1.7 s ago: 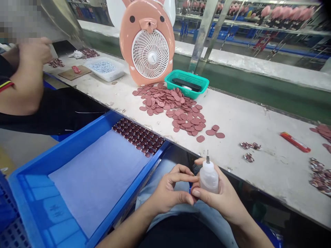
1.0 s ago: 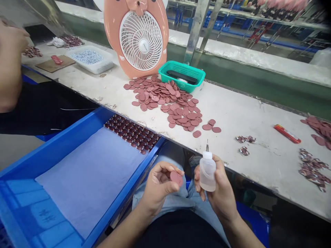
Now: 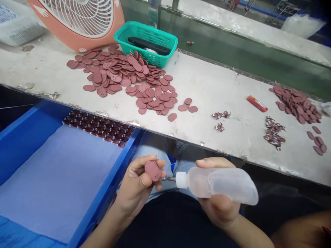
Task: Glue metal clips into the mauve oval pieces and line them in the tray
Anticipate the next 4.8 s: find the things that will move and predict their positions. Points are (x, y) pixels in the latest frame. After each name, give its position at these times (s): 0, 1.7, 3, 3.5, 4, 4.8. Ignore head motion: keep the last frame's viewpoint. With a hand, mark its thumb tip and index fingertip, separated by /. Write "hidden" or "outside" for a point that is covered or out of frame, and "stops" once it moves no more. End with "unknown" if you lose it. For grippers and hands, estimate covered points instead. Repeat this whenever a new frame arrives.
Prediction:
translucent glue bottle: (220, 185) (216, 183) (213, 85) stops
mauve oval piece: (153, 171) (150, 174) hidden hidden (162, 164) (154, 182)
metal clip: hidden hidden (244, 47) (251, 51) (228, 104) (165, 178)
right hand: (221, 200)/(201, 166) (209, 190)/(198, 163) (242, 49)/(244, 48) (251, 50)/(251, 50) (233, 108)/(226, 102) (168, 185)/(162, 177)

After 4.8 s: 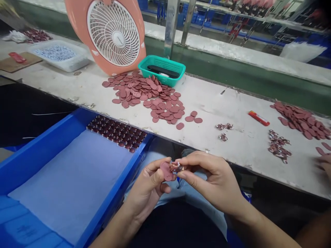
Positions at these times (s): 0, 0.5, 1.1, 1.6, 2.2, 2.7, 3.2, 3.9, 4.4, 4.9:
mauve oval piece: (167, 172) (169, 171) (174, 169) (175, 170) (174, 170) (173, 169) (171, 168) (171, 168) (170, 163) (176, 165)
metal clip: (176, 167) (178, 167) (184, 165) (184, 166) (180, 168) (179, 166) (177, 166) (176, 166) (178, 165) (190, 162)
left hand: (164, 168)/(168, 160) (165, 169)/(169, 161) (171, 164)/(175, 159) (170, 164)/(176, 161) (171, 166)/(175, 163) (172, 162)/(175, 162) (172, 162)/(173, 161) (170, 161)/(173, 161) (173, 164)/(169, 159) unknown
right hand: (178, 174)/(174, 164) (180, 174)/(176, 166) (186, 172)/(183, 164) (186, 173)/(183, 166) (183, 174)/(180, 168) (181, 171)/(177, 165) (179, 171)/(176, 167) (180, 171)/(175, 167) (180, 168)/(176, 164) (193, 166)/(188, 162)

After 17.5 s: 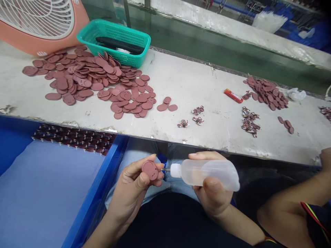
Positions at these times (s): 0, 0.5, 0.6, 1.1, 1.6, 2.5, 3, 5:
translucent glue bottle: (208, 174) (194, 83) (192, 69) (181, 77) stops
mauve oval piece: (150, 170) (141, 166) (139, 165) (131, 162) (135, 170) (146, 179) (147, 177) (133, 200)
metal clip: (183, 124) (183, 124) (183, 124) (182, 123) (194, 134) (153, 176) (151, 175) hidden
right hand: (200, 180)/(189, 156) (195, 87)/(188, 73) (181, 75)/(182, 65) (181, 127)/(181, 116) (195, 141)/(191, 135) (155, 185)/(147, 180) (154, 182)/(142, 181) unknown

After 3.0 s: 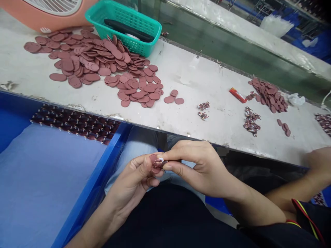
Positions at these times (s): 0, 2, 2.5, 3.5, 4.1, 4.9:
mauve oval piece: (155, 162) (145, 181) (149, 154) (150, 155) (150, 157) (101, 140)
metal clip: (160, 161) hidden (155, 157) (152, 150) (152, 154) (99, 151)
left hand: (154, 158)/(159, 163) (156, 193)/(153, 170) (151, 151)/(154, 148) (147, 143)/(149, 153) (152, 148)/(150, 157) (102, 147)/(102, 149)

